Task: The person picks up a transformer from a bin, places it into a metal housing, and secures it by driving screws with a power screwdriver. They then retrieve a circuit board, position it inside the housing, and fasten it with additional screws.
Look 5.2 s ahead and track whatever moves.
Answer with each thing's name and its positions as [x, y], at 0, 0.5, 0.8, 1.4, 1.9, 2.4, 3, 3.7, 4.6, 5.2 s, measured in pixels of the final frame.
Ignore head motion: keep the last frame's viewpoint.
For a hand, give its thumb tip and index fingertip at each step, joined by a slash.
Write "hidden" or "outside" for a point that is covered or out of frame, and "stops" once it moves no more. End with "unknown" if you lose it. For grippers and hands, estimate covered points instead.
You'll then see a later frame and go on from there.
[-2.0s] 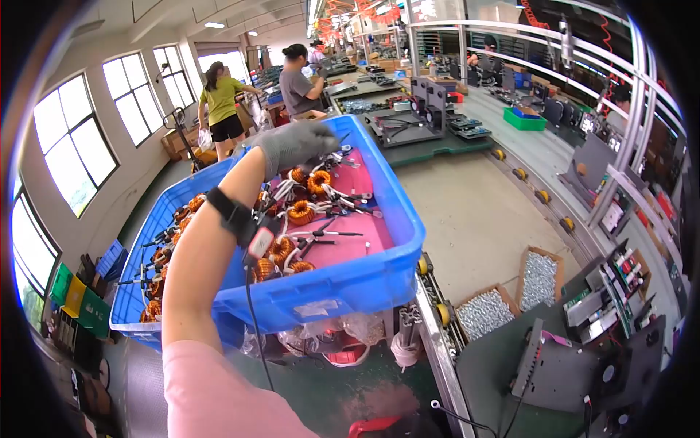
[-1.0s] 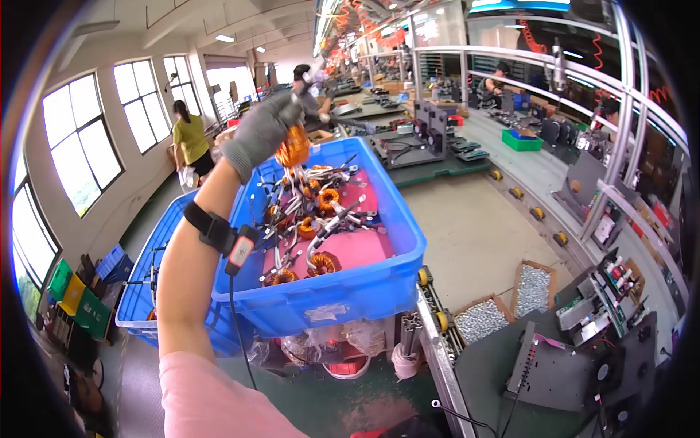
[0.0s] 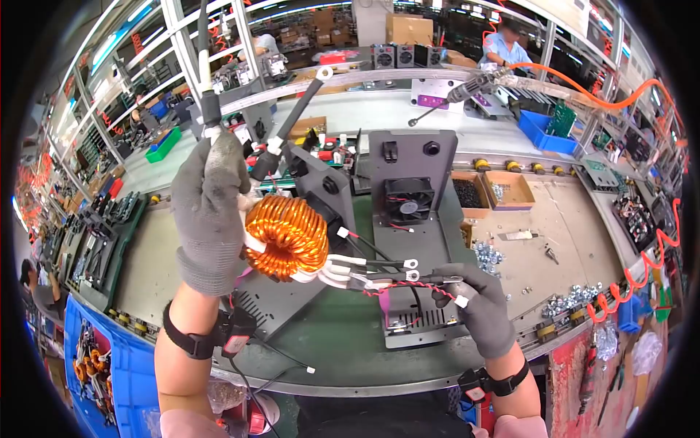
copper toroidal transformer with leads: [284, 238] [273, 234] [269, 230] hidden hidden [370, 262] [344, 291] [336, 320] [337, 315] [417, 269]
left hand: [222, 145]/[238, 163] [203, 150]/[219, 185] [231, 167]/[225, 150] unknown
right hand: [455, 286]/[437, 274] [430, 291]/[416, 273] [449, 303]/[443, 277] unknown

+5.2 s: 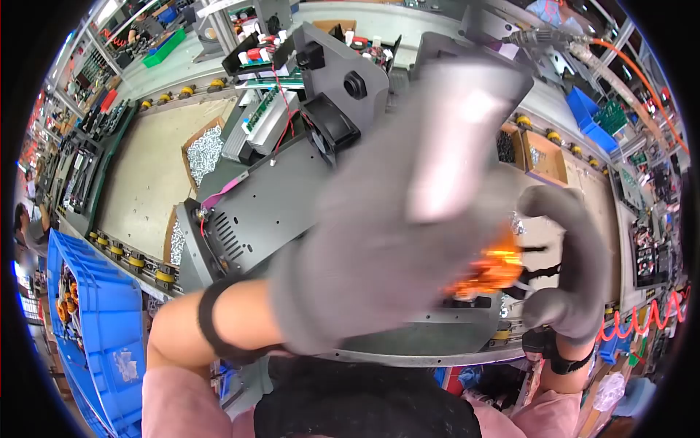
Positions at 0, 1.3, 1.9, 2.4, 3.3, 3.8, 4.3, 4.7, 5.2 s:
copper toroidal transformer with leads: [487, 266] [491, 255] [456, 267] [453, 272] [466, 269] [451, 252] [546, 266] stops
gray metal housing with fan: [481, 71] [481, 71] [481, 71] [481, 71] [448, 173] [511, 189] [579, 219] stops
dark green work pallet: [359, 226] [359, 226] [359, 226] [359, 226] [359, 226] [359, 226] [410, 194] [439, 217] [474, 260]
left hand: [482, 205]/[480, 149] [395, 391]/[395, 371] [447, 289]/[453, 242] [449, 287]/[458, 244] [455, 286]/[464, 253] [434, 273]/[439, 219] [401, 304]/[426, 242] [442, 309]/[468, 251] [471, 354]/[503, 294]
right hand: [518, 306]/[535, 215] [481, 282]/[486, 262] [545, 331]/[554, 291] [531, 255]/[500, 213] [487, 124]/[487, 110] [522, 114]/[527, 95] [518, 292]/[519, 280] [528, 305]/[525, 298] [608, 353]/[614, 324]

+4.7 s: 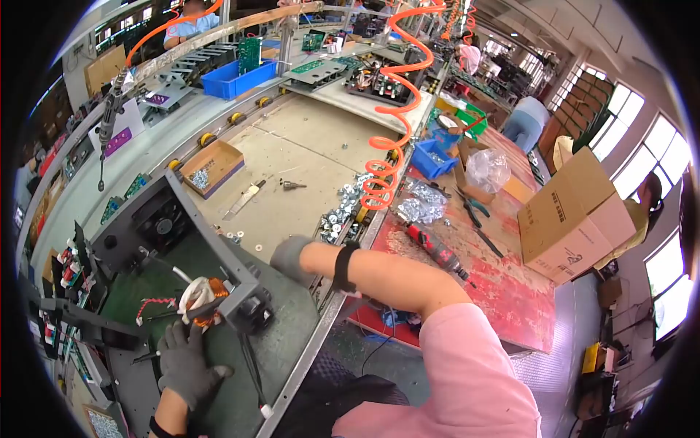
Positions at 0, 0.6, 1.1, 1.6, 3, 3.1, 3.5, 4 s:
gray metal housing with fan: [109, 345] [109, 345] [119, 356] [136, 327] [108, 330] [104, 331] [96, 332] [113, 335]
dark green work pallet: [180, 318] [209, 321] [213, 316] stops
left hand: [230, 373]/[194, 326] [204, 414]/[176, 362] [139, 414]/[134, 402] [152, 424]/[156, 416] unknown
right hand: [295, 273]/[290, 271] [309, 262]/[283, 235] [219, 412]/[203, 402] [233, 422]/[219, 413] unknown

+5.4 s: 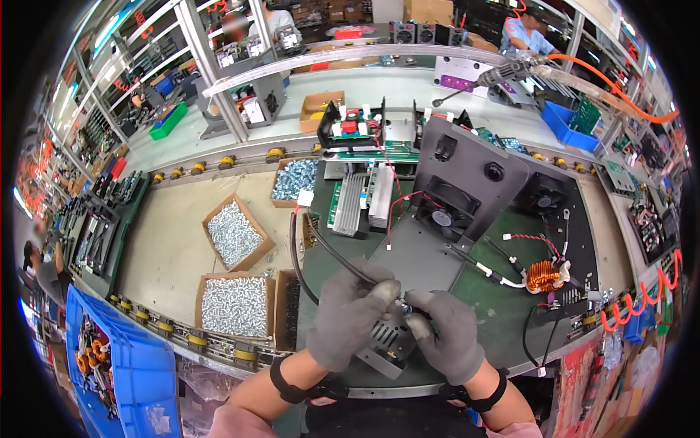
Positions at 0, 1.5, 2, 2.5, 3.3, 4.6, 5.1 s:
copper toroidal transformer with leads: hidden [149, 428] [101, 400] hidden [257, 294] [337, 279] [262, 285]
gray metal housing with fan: [429, 243] hidden hidden [421, 264] stops

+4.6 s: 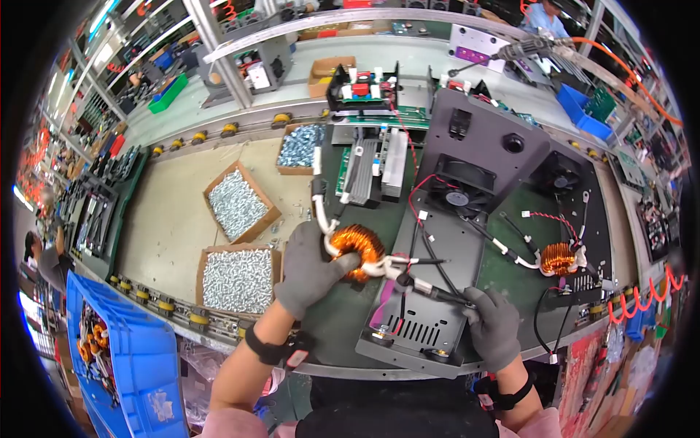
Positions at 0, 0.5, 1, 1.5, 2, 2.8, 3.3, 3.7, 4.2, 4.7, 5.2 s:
copper toroidal transformer with leads: [355, 252] [275, 262] [320, 288] [304, 315] [297, 320] [332, 303] [575, 344] [479, 310] [460, 308] [454, 315] [477, 308]
left hand: [352, 252]/[331, 226] [281, 264]/[264, 225] [332, 278]/[311, 250] [316, 309]/[293, 278] [298, 319]/[283, 278] [336, 307]/[318, 252] [453, 297]/[479, 292] [358, 348]/[360, 334] [441, 322]/[455, 282] [431, 326]/[453, 297] [451, 311]/[464, 293]
right hand: [466, 309]/[470, 293] [438, 327]/[443, 305] [453, 343]/[444, 334] [446, 346]/[439, 339] [441, 347]/[442, 339] [497, 316]/[508, 267] [507, 367]/[495, 371] [472, 323]/[469, 310] [479, 327]/[489, 314] [494, 319]/[493, 290] [553, 328]/[552, 265]

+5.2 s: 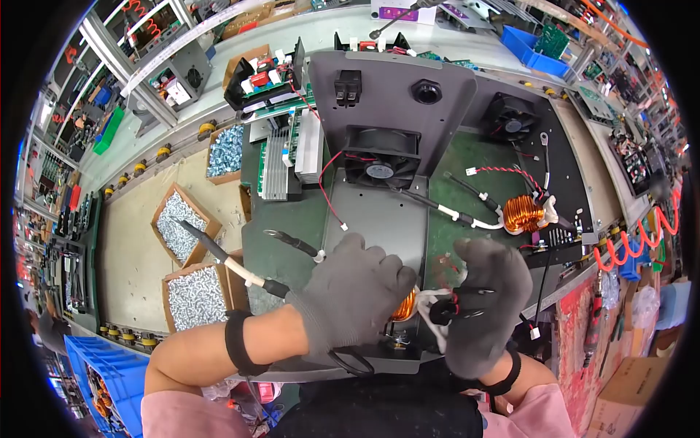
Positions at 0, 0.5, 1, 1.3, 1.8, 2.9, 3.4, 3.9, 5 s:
copper toroidal transformer with leads: [402, 303] [393, 300] [385, 296] [321, 260] stops
gray metal housing with fan: [380, 205] [380, 205] [389, 209] [397, 228] [397, 240] [397, 240] [397, 240] [397, 240] [453, 229]
red and black power screwdriver: hidden hidden hidden hidden hidden [568, 347] [373, 384] [392, 395] [512, 369]
left hand: [384, 304]/[395, 282] [384, 303]/[397, 277] [360, 315]/[391, 274] [278, 235]/[293, 189] [218, 315]/[212, 293] [218, 322]/[224, 313] [291, 360]/[303, 364] [320, 394]/[327, 381] [365, 366]/[377, 345]
right hand: [495, 334]/[490, 243] [310, 366]/[279, 354] [431, 124]/[446, 113] [420, 115]/[441, 96] [419, 384]/[424, 358] [576, 333]/[575, 322] [385, 404]/[391, 375] [394, 415]/[400, 382] [495, 412]/[514, 356]

